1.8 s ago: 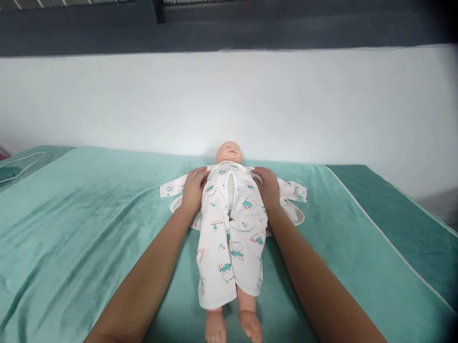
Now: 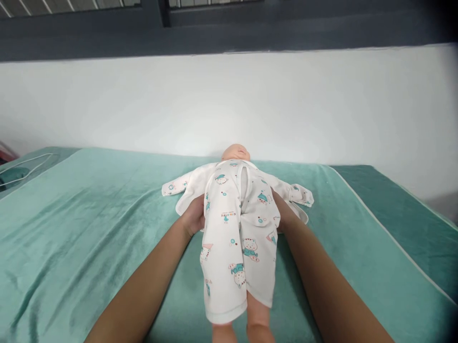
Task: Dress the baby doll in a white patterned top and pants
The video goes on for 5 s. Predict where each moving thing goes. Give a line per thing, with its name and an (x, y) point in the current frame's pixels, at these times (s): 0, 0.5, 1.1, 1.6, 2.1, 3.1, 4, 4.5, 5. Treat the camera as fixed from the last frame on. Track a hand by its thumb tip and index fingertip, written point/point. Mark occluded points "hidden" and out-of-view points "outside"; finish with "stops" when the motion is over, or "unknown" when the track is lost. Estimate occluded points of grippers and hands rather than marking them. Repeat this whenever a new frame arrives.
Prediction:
white patterned baby top: (235, 166) (236, 166) (236, 166) (236, 165) (236, 165) (234, 177) stops
left hand: (218, 196)/(226, 194) (225, 196)/(227, 192) (221, 186)/(225, 186) (218, 187)/(224, 187) (222, 190)/(224, 189) (210, 193)/(213, 183) (210, 189)/(214, 181) (200, 208)/(210, 199) (203, 215)/(210, 214)
right hand: (249, 196)/(246, 186) (253, 194)/(253, 191) (253, 192)/(251, 190) (250, 195)/(250, 193) (254, 190)/(250, 190) (274, 184)/(268, 177) (251, 170)/(253, 174) (268, 247)/(261, 237) (244, 311)/(230, 309)

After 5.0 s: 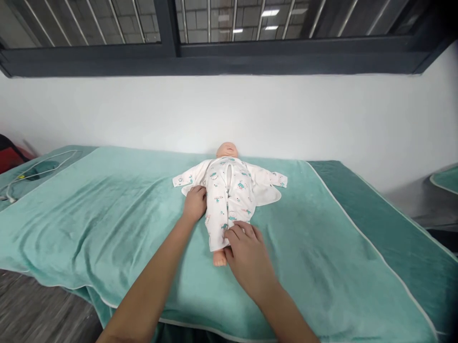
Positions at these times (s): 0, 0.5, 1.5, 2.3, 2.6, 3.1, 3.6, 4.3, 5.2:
left hand: (204, 194)/(210, 194) (204, 192)/(208, 194) (202, 193)/(207, 194) (201, 192)/(207, 192) (201, 192)/(207, 191) (201, 192)/(207, 189) (201, 192)/(207, 189) (211, 199)/(215, 198) (215, 198)/(218, 191)
right hand: (232, 243)/(223, 242) (223, 254)/(215, 256) (234, 261)/(221, 251) (236, 264)/(224, 260) (250, 245)/(248, 233) (259, 257)/(256, 256) (254, 257)/(248, 252) (255, 196)/(250, 191) (238, 204)/(237, 199)

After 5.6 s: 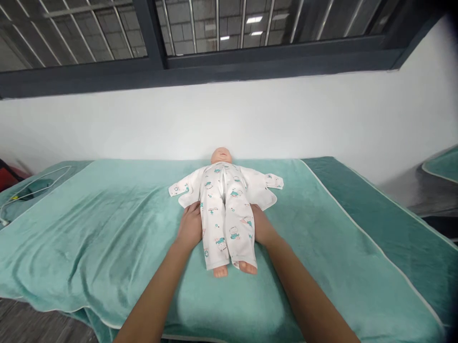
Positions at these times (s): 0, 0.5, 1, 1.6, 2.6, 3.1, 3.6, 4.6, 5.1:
white patterned baby top: (224, 177) (224, 182) (224, 184) (224, 186) (225, 191) (224, 188) (225, 184) (225, 191) (225, 194)
left hand: (207, 218)/(213, 213) (187, 210)/(193, 207) (189, 208)/(193, 203) (188, 209)/(194, 205) (185, 195)/(182, 198) (185, 185)/(184, 190) (227, 209)/(232, 208) (221, 153)/(226, 149) (219, 162)/(222, 162)
right hand: (237, 216)/(234, 213) (265, 197)/(264, 197) (267, 178)/(266, 184) (237, 207)/(237, 205) (228, 170)/(228, 164) (228, 170)/(226, 164) (220, 173)/(212, 169) (227, 167)/(231, 167) (224, 164)/(227, 166)

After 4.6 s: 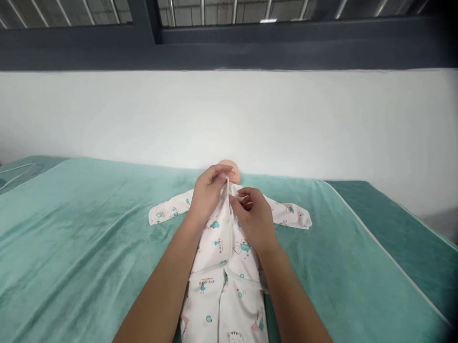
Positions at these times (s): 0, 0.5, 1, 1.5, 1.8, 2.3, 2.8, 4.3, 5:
left hand: (225, 174)/(233, 169) (221, 183)/(225, 182) (222, 183)/(225, 185) (226, 181)/(228, 182) (226, 182)/(227, 182) (225, 181)/(228, 179) (221, 187)/(227, 180) (225, 201)/(228, 204) (223, 202)/(225, 205)
right hand: (232, 196)/(237, 193) (227, 186)/(232, 189) (233, 187)/(233, 194) (230, 182)/(228, 184) (230, 183)/(227, 184) (226, 187)/(225, 185) (224, 192)/(224, 183) (232, 199)/(233, 205) (227, 207)/(230, 205)

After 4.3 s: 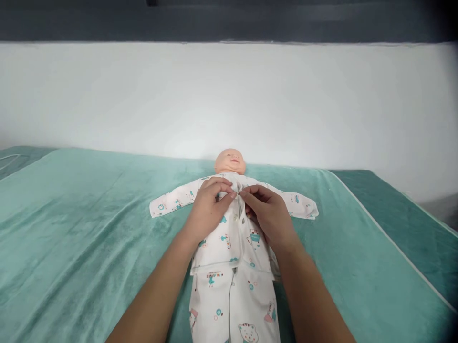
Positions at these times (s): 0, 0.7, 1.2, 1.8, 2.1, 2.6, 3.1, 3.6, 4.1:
left hand: (233, 193)/(236, 196) (231, 194)/(233, 197) (230, 198)/(234, 203) (228, 203)/(232, 205) (225, 205)/(231, 206) (224, 202)/(229, 206) (216, 205)/(232, 205) (233, 226)/(231, 228) (238, 228)/(233, 232)
right hand: (241, 190)/(242, 197) (236, 200)/(238, 197) (232, 204)/(235, 200) (231, 209)/(231, 199) (231, 210)/(227, 198) (232, 209)/(227, 193) (235, 234)/(253, 237) (244, 230)/(248, 235) (242, 223)/(254, 238)

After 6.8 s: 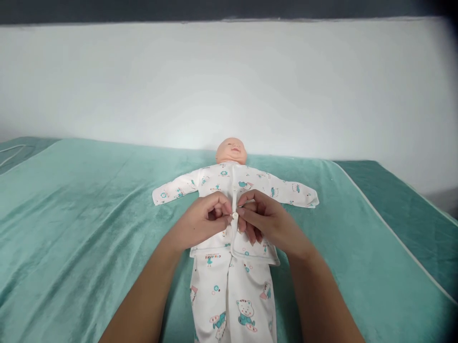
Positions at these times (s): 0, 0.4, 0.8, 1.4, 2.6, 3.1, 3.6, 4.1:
white patterned baby top: (233, 208) (233, 208) (233, 208) (232, 203) (231, 205) (230, 209) (229, 218) (229, 218)
white patterned baby pants: (232, 299) (232, 299) (232, 299) (232, 299) (232, 299) (232, 299) (227, 315) (233, 301)
left hand: (229, 219)/(228, 215) (227, 205)/(233, 204) (216, 194)/(224, 195) (161, 198)/(157, 184) (150, 198)/(154, 183) (149, 200)/(154, 187) (147, 209)/(151, 193) (147, 206)/(152, 194)
right hand: (237, 207)/(240, 207) (255, 198)/(254, 202) (251, 191)/(249, 177) (299, 208)/(300, 193) (312, 208)/(308, 197) outside outside outside

